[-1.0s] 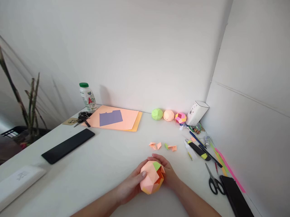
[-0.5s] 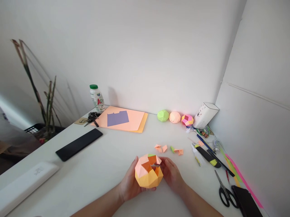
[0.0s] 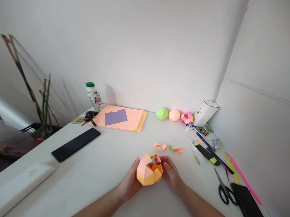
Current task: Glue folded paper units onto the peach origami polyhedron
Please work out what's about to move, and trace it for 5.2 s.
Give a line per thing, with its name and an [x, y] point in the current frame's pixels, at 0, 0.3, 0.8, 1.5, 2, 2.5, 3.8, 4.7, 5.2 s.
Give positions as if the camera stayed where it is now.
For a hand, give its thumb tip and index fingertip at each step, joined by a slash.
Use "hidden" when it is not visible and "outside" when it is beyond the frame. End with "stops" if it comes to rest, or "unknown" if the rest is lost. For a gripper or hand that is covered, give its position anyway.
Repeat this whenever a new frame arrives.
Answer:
open peach and orange origami polyhedron: [150, 169] [148, 171] [147, 173] [148, 169] [149, 159] [147, 160] [144, 160] stops
green folded paper unit: [172, 147] [172, 147] [172, 147] [170, 157] [165, 162] [165, 163] [157, 188] [152, 182] [156, 193]
left hand: [140, 156]/[155, 159] [141, 157]/[155, 161] [140, 156]/[157, 162] [139, 155]/[152, 156] [137, 151]/[142, 147] [135, 151]/[141, 147] [158, 181]/[153, 189] [156, 179]/[154, 187] [159, 185]/[154, 191]
right hand: [164, 163]/[159, 161] [162, 171]/[155, 164] [169, 156]/[167, 151] [171, 158]/[167, 156] [165, 163]/[163, 162] [165, 162]/[167, 164] [163, 191]/[160, 198] [161, 190]/[152, 188] [195, 156]/[197, 151]

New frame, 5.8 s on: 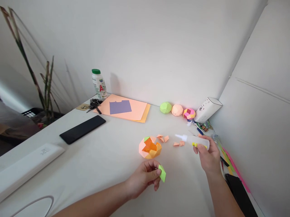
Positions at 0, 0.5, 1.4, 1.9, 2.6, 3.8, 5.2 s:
small glue bottle with yellow label: [195, 142] [169, 138] [157, 138] [153, 139] [156, 142] [162, 144] [161, 145]
left hand: [164, 169]/[159, 173] [160, 165]/[158, 170] [159, 166]/[158, 171] [159, 166]/[158, 171] [159, 166]/[158, 172] [159, 165]/[157, 171] [159, 167]/[158, 173]
right hand: [197, 142]/[199, 138] [183, 138]/[178, 138] [175, 144]/[172, 139] [173, 148]/[170, 141] [172, 147]/[168, 145] [172, 138]/[168, 141] [169, 133]/[162, 140]

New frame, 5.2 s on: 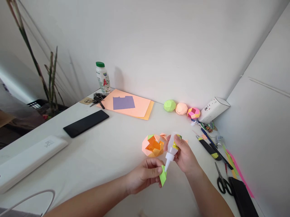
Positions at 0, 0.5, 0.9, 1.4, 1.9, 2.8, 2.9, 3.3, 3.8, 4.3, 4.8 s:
open peach and orange origami polyhedron: [153, 146] [153, 146] [153, 146] [151, 146] [154, 149] [153, 154] [153, 155] [157, 149] [162, 146] stops
green folded paper unit: [163, 175] [159, 166] [143, 138] [141, 135] [145, 140] [147, 142] [146, 142] [149, 149] [161, 163] [160, 161] [160, 160]
small glue bottle with yellow label: [172, 149] [176, 148] [173, 143] [162, 144] [164, 143] [161, 151] [162, 150] [168, 143] [172, 141] [170, 142] [169, 144]
left hand: [163, 168]/[162, 174] [159, 158]/[157, 165] [142, 134]/[145, 140] [142, 129]/[143, 136] [145, 134]/[151, 137] [148, 135]/[155, 140] [148, 135]/[154, 140] [151, 143]/[154, 144] [158, 162]/[163, 165] [154, 159]/[162, 161] [155, 158]/[162, 160]
right hand: [175, 134]/[167, 140] [182, 132]/[173, 137] [177, 138]/[171, 138] [160, 145]/[161, 138] [161, 144]/[162, 137] [157, 158]/[157, 149] [157, 156]/[158, 148] [165, 145]/[165, 139] [168, 143]/[168, 137] [165, 146]/[166, 140] [163, 148]/[164, 141]

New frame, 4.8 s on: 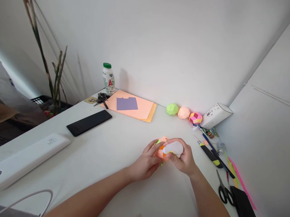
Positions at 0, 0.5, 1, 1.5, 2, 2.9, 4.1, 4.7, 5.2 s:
open peach and orange origami polyhedron: [162, 149] [161, 149] [162, 150] [164, 149] [167, 150] [167, 149] [165, 151] [158, 154] [160, 162]
green folded paper unit: [162, 165] [162, 164] [161, 164] [161, 164] [162, 166] [169, 173] [179, 154] [176, 158] [166, 162]
small glue bottle with yellow label: [174, 149] [172, 150] [173, 149] [178, 141] [203, 152] [201, 160] stops
left hand: [156, 162]/[163, 164] [156, 162]/[163, 164] [156, 162]/[162, 164] [157, 162]/[162, 164] [156, 164]/[163, 167] [168, 171]/[168, 177] [163, 161]/[164, 143] [151, 142]/[163, 145] [150, 147]/[166, 154]
right hand: [167, 153]/[168, 145] [165, 155]/[166, 147] [167, 152]/[167, 145] [181, 137]/[177, 136] [207, 153]/[206, 155] [189, 172]/[188, 170] [181, 155]/[178, 150] [178, 163]/[173, 159] [166, 165]/[165, 166]

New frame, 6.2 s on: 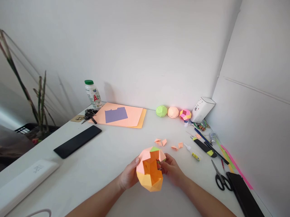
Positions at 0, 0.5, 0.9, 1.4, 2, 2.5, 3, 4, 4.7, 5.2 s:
open peach and orange origami polyhedron: [150, 169] [151, 165] [152, 160] [154, 165] [155, 168] [155, 168] [155, 169] stops
green folded paper unit: [165, 159] [168, 154] [173, 154] [163, 166] [162, 170] [162, 170] [162, 171] [161, 174] stops
left hand: [141, 157]/[158, 162] [142, 156]/[156, 153] [147, 153]/[155, 147] [151, 159]/[156, 149] [152, 161]/[156, 150] [152, 163]/[156, 150] [152, 163]/[154, 150] stops
right hand: [159, 161]/[161, 162] [166, 154]/[168, 156] [174, 154]/[174, 152] [164, 165]/[167, 167] [162, 168]/[166, 170] [161, 168]/[164, 171] [161, 170]/[162, 170] [161, 171]/[161, 169] [160, 172]/[162, 170] [162, 168]/[164, 167]

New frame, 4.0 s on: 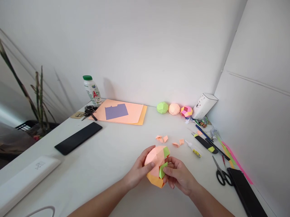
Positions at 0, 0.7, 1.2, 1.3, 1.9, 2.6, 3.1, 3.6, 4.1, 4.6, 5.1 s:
green folded paper unit: [163, 170] [163, 171] [163, 170] [163, 170] [164, 169] [168, 167] [165, 167] [163, 169] [162, 171] stops
left hand: [154, 161]/[155, 147] [155, 161]/[155, 147] [153, 160]/[155, 147] [153, 160]/[155, 147] [152, 159]/[155, 148] [151, 154]/[157, 146] [152, 155]/[157, 147] [153, 157]/[156, 148] [153, 159]/[155, 149] stops
right hand: [163, 167]/[163, 165] [162, 168]/[164, 166] [164, 165]/[166, 163] [164, 164]/[166, 163] [166, 166]/[171, 168] [167, 167]/[170, 162] [167, 166]/[170, 163] [164, 167]/[168, 164] [162, 168]/[165, 166] [162, 168]/[163, 167] [162, 168]/[162, 167]

